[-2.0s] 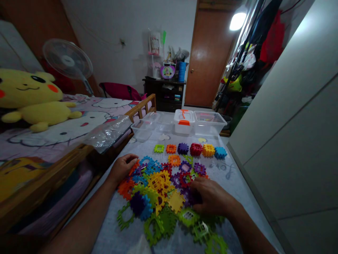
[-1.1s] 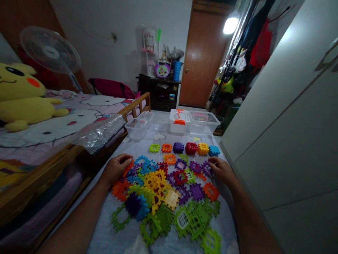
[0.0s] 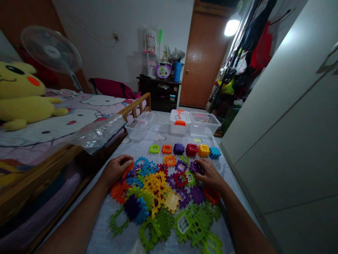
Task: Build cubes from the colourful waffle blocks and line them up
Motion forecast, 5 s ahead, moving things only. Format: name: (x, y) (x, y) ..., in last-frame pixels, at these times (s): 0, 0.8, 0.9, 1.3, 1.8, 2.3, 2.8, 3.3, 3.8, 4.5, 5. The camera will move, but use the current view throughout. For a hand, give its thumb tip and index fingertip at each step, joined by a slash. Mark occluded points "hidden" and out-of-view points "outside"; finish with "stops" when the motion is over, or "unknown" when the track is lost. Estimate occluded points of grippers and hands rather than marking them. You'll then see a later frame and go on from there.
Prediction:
purple waffle tile stack: (196, 167) (196, 166) (195, 166) (182, 175) (161, 157) (143, 147) stops
left hand: (133, 161)/(133, 161) (137, 157)/(135, 153) (144, 158)/(143, 150) (181, 187)/(185, 166) (159, 165)/(162, 153) (141, 154)/(143, 145) (141, 155)/(144, 146) (141, 155)/(145, 147) (140, 159)/(142, 144) (133, 162)/(132, 159) (133, 163)/(132, 161)
right hand: (197, 174)/(194, 162) (197, 174)/(196, 159) (196, 174)/(194, 158) (185, 184)/(183, 162) (197, 169)/(199, 154) (200, 166)/(200, 158) (200, 166)/(200, 158) (198, 167)/(197, 159) (187, 170)/(181, 166) (186, 170)/(185, 166) (191, 168)/(190, 167)

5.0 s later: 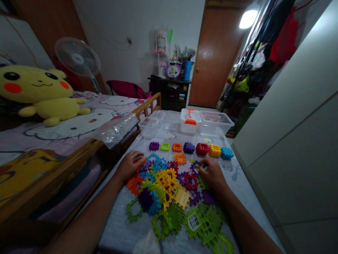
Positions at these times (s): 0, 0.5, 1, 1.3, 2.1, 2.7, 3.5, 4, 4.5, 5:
lime tile with white window: hidden hidden hidden hidden hidden hidden (202, 176) (203, 179) (205, 183) (205, 178)
red waffle frame tile: (191, 181) (190, 180) (198, 168) (196, 172) (193, 171) hidden hidden hidden hidden hidden
solid yellow waffle tile: (182, 198) (182, 198) (182, 198) (182, 198) (182, 198) (182, 198) (182, 198) (191, 194) (181, 183) (181, 183)
right hand: (201, 167)/(200, 166) (190, 186)/(191, 177) (199, 168)/(198, 168) (201, 166)/(200, 160) (197, 171)/(194, 167) (190, 183)/(184, 173) (196, 181)/(194, 177) (192, 196)/(191, 189) (205, 197)/(201, 181) (198, 237)/(194, 207)

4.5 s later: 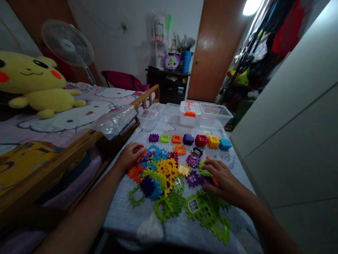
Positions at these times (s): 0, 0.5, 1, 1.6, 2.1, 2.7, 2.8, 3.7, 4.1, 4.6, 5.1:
solid lime waffle tile: hidden hidden hidden hidden hidden hidden hidden hidden (162, 167) (174, 167) (177, 171)
lime tile with white window: (205, 169) (206, 163) stops
green tile with arched white window: (193, 206) (193, 204) (190, 184) hidden hidden hidden hidden hidden hidden hidden hidden
left hand: (145, 149)/(144, 148) (144, 147)/(143, 142) (164, 228)/(172, 188) (166, 196)/(172, 174) (162, 188)/(164, 167) (159, 174)/(165, 165) (159, 171)/(165, 162) (161, 170)/(164, 170) (160, 164)/(161, 164) (170, 165)/(170, 165) (176, 162)/(176, 165)
right hand: (204, 184)/(200, 169) (197, 218)/(194, 193) (194, 191)/(191, 175) (178, 198)/(175, 180) (185, 183)/(184, 173) (194, 170)/(192, 157) (191, 171)/(188, 157) (169, 191)/(164, 182) (170, 187)/(169, 182) (182, 169)/(182, 170) (183, 168)/(183, 167)

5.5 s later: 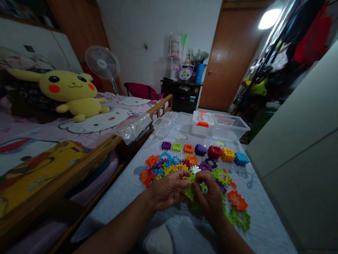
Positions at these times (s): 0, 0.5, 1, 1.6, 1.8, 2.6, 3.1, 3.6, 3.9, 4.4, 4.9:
solid lime waffle tile: (191, 186) (185, 183) (185, 180) (182, 151) (178, 145) stops
left hand: (191, 183)/(190, 175) (187, 194)/(192, 163) (185, 193)/(186, 162) (165, 160)/(164, 144) (153, 150)/(152, 144) (151, 153)/(150, 148) (151, 154)/(151, 149) stops
right hand: (196, 182)/(196, 182) (188, 190)/(186, 173) (191, 190)/(189, 170) (184, 159)/(182, 148) (181, 150)/(181, 141) (176, 152)/(178, 145) (186, 152)/(186, 142) (199, 178)/(191, 163) (198, 176)/(194, 162) (201, 205)/(197, 186) (205, 185)/(204, 188)

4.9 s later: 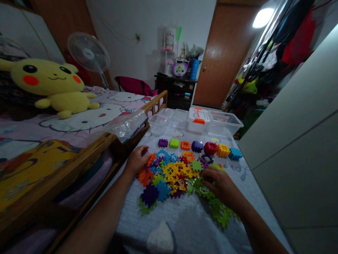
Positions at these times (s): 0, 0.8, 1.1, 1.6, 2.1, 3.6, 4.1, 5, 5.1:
green waffle tile stack: (196, 166) (196, 166) (196, 165) (195, 166) (195, 164) (150, 142) stops
left hand: (150, 154)/(150, 149) (150, 154)/(149, 148) (150, 154)/(149, 148) (150, 153)/(150, 148) (154, 153)/(154, 147) (148, 147)/(151, 139) (148, 148)/(151, 140) (153, 151)/(152, 149) (152, 151)/(152, 150)
right hand: (203, 181)/(202, 183) (204, 187)/(198, 173) (201, 170)/(196, 157) (199, 172)/(194, 158) (198, 171)/(193, 156) (215, 166)/(214, 159) (220, 165)/(218, 158) (217, 175)/(216, 165) (218, 173)/(217, 164)

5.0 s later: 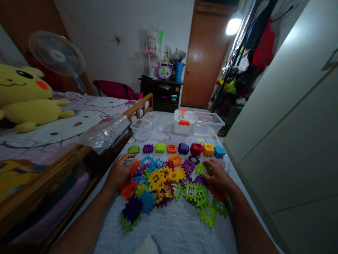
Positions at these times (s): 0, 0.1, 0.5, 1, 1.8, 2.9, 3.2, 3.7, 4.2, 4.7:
lime tile with white window: (202, 169) (202, 169) (210, 166) (199, 173) (200, 174) (198, 174) (198, 173) (198, 171) (168, 148) (158, 146)
right hand: (204, 175)/(202, 165) (204, 173)/(203, 164) (208, 168)/(209, 161) (196, 173)/(197, 169) (205, 164)/(204, 161) (196, 179)/(197, 169) (196, 179)/(197, 168) (195, 175)/(198, 167) (165, 154)/(167, 146) (157, 150)/(161, 143)

